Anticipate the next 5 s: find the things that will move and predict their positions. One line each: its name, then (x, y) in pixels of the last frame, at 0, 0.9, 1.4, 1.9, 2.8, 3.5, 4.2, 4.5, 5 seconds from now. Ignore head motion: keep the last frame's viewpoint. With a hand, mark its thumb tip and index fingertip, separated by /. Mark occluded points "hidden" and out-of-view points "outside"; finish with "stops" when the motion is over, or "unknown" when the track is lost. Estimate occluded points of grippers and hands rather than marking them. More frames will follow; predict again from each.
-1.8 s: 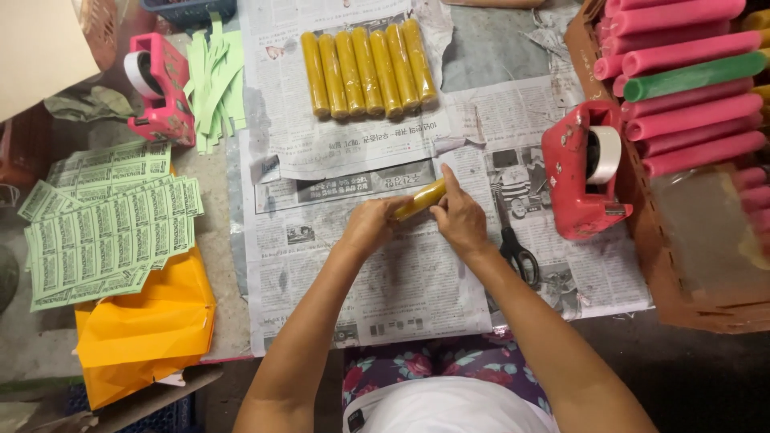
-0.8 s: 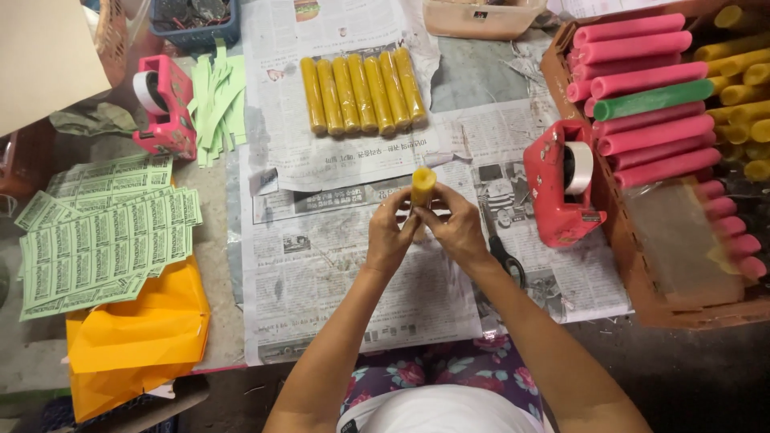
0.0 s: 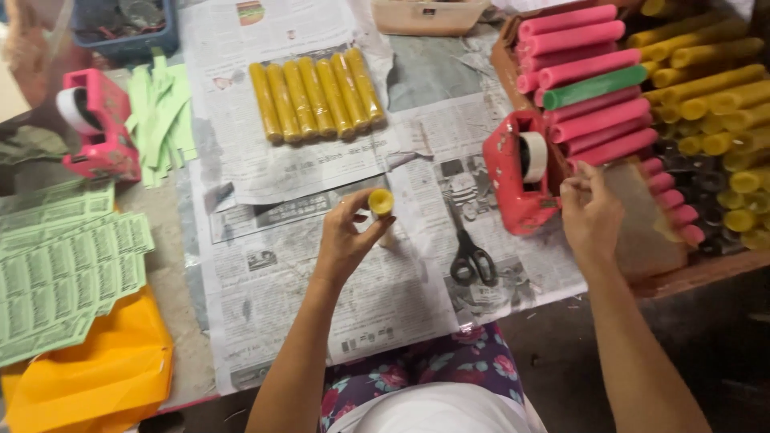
yellow candle wrapped in clear plastic: (384, 216) (387, 214) (383, 208) (376, 204) (381, 208) (399, 224) (387, 231) (383, 225) (384, 215)
left hand: (395, 219)/(379, 190) (397, 220)/(381, 191) (391, 206)/(376, 178) (383, 192)/(376, 165) (394, 196)/(388, 167) (411, 235)/(390, 199) (399, 241)/(388, 214) (406, 234)/(373, 201) (404, 215)/(377, 189)
right hand: (566, 185)/(577, 165) (552, 226)/(572, 206) (498, 237)/(526, 200) (399, 167)/(394, 138) (383, 180)/(397, 131) (387, 199)/(395, 154) (435, 244)/(430, 226) (429, 246)/(433, 220) (542, 194)/(560, 168)

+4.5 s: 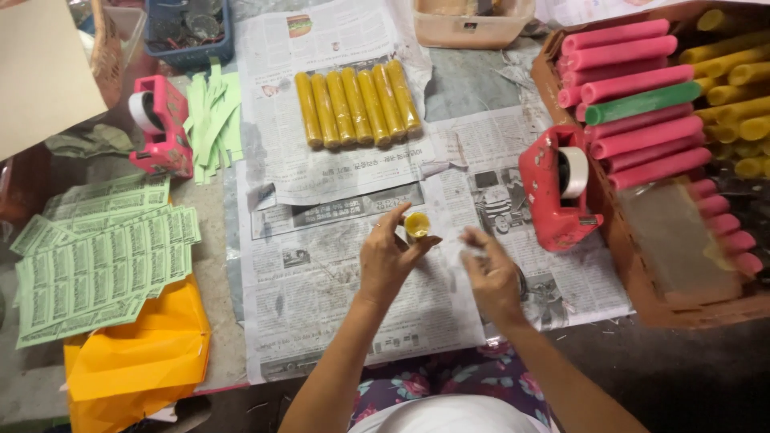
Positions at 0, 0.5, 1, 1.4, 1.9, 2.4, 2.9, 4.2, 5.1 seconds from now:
yellow candle wrapped in clear plastic: (417, 231) (419, 222) (417, 218) (418, 216) (416, 212) (418, 213) (439, 225) (436, 215) (415, 212)
left hand: (439, 241)/(409, 207) (439, 222)/(414, 195) (431, 218)/(412, 189) (434, 214)/(414, 183) (435, 215)/(415, 176) (433, 206)/(426, 182) (450, 238)/(445, 210) (404, 260)/(393, 225) (433, 209)/(412, 185)
right hand: (462, 255)/(467, 229) (581, 209)/(601, 184) (582, 240)/(603, 225) (567, 260)/(591, 246) (448, 181)/(443, 155) (428, 191)/(444, 148) (426, 199)/(420, 170) (454, 193)/(444, 188) (556, 208)/(566, 199)

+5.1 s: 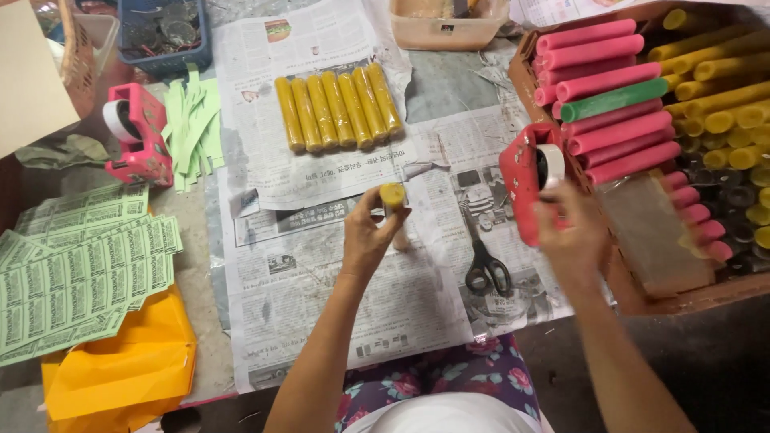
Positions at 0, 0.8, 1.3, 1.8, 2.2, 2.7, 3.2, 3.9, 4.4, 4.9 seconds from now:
yellow candle wrapped in clear plastic: (396, 214) (396, 214) (395, 211) (391, 212) (390, 210) (389, 210) (400, 219) (415, 228) (409, 219) (408, 221)
left hand: (413, 209)/(392, 187) (408, 213)/(386, 191) (410, 206)/(387, 182) (403, 206)/(382, 179) (404, 202)/(387, 173) (399, 193)/(388, 170) (418, 214)/(410, 186) (425, 244)/(412, 199) (421, 231)/(408, 207) (424, 230)/(411, 206)
right hand: (533, 205)/(542, 196) (578, 237)/(604, 206) (555, 241)/(571, 242) (497, 235)/(505, 202) (412, 174)/(409, 149) (408, 174)/(408, 145) (402, 193)/(422, 141) (404, 211)/(396, 185) (567, 195)/(569, 171) (562, 203)/(572, 186)

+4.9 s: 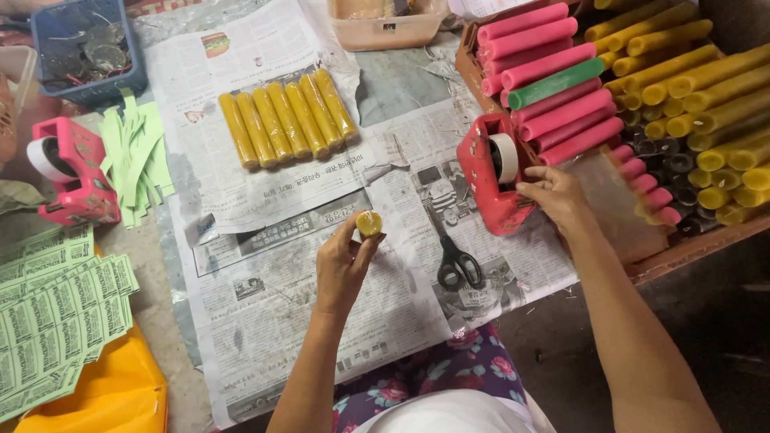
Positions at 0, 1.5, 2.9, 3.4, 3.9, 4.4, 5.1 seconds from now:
yellow candle wrapped in clear plastic: (369, 229) (364, 222) (373, 220) (385, 225) (321, 168) (222, 138) (228, 141)
left hand: (386, 236)/(370, 213) (378, 217)/(361, 195) (388, 227)/(373, 195) (391, 238)/(371, 198) (342, 198)/(335, 193) (232, 158)/(225, 153) (299, 252)/(278, 231)
right hand: (520, 190)/(528, 172) (397, 206)/(393, 175) (366, 200)/(383, 143) (374, 207)/(355, 186) (405, 222)/(398, 199) (509, 243)/(504, 223) (718, 176)/outside

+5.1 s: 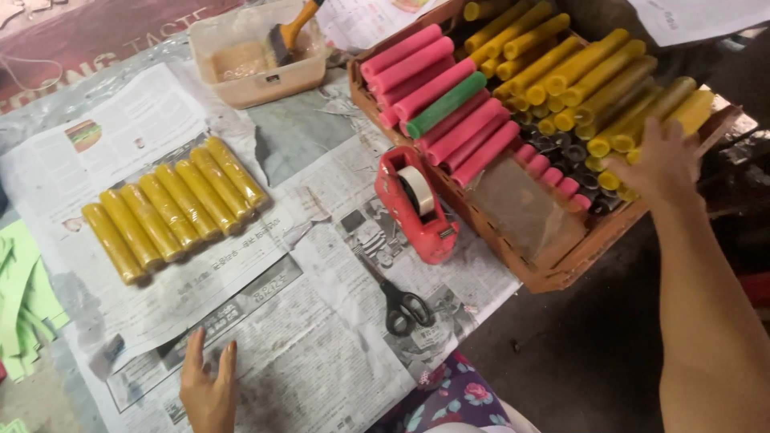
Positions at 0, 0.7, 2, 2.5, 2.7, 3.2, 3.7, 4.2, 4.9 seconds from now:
yellow candle: (681, 124) (689, 152) (290, 332) (291, 332) (290, 332) (291, 330) (294, 332) (249, 363) (203, 422)
clear plastic wrapping sheet: (523, 207) (523, 207) (528, 205) (530, 206) (530, 205) (530, 201) (482, 234) (360, 299) (276, 353)
left hand: (229, 347)/(200, 330) (247, 380)/(226, 360) (302, 350)/(279, 328) (301, 350)/(278, 328) (301, 350)/(278, 328) (301, 350)/(280, 329) (303, 350)/(282, 330) (264, 380)/(237, 364) outside/(190, 425)
right hand: (607, 159)/(657, 112) (732, 172)/(733, 161) (542, 198)/(546, 181) (546, 187)/(548, 187) (539, 195)/(546, 195) (567, 175)/(558, 172) (461, 232)/(458, 235) (342, 297)/(332, 298) (301, 363)/(288, 348)

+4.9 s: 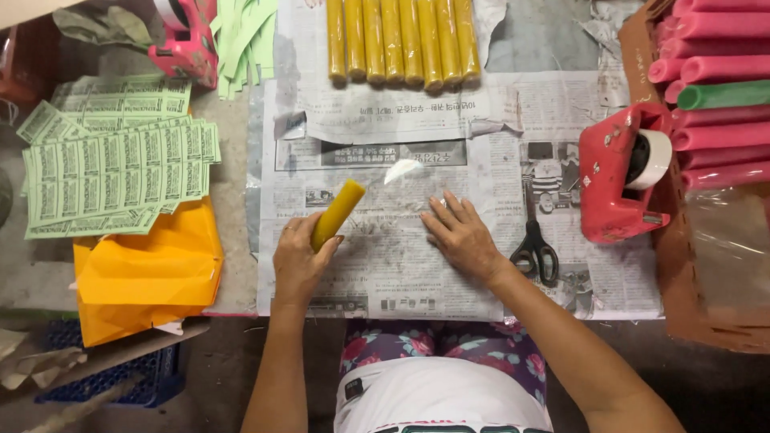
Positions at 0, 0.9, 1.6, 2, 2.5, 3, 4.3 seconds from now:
yellow candle: (333, 218) (442, 178) (476, 176) (499, 171) (470, 185) (456, 188) (417, 222)
clear plastic wrapping sheet: (409, 210) (407, 219) (395, 223) (398, 224) stops
left hand: (342, 237)/(323, 213) (426, 218)/(428, 196) (420, 248)/(415, 229) (399, 244)/(384, 224) (448, 271)/(446, 227) (413, 240)/(428, 215) (412, 237)/(416, 245)
right hand: (425, 232)/(422, 213) (467, 202)/(465, 173) (489, 206)/(494, 177) (506, 204)/(511, 177) (485, 215)/(488, 184) (474, 215)/(472, 187) (446, 237)/(432, 210)

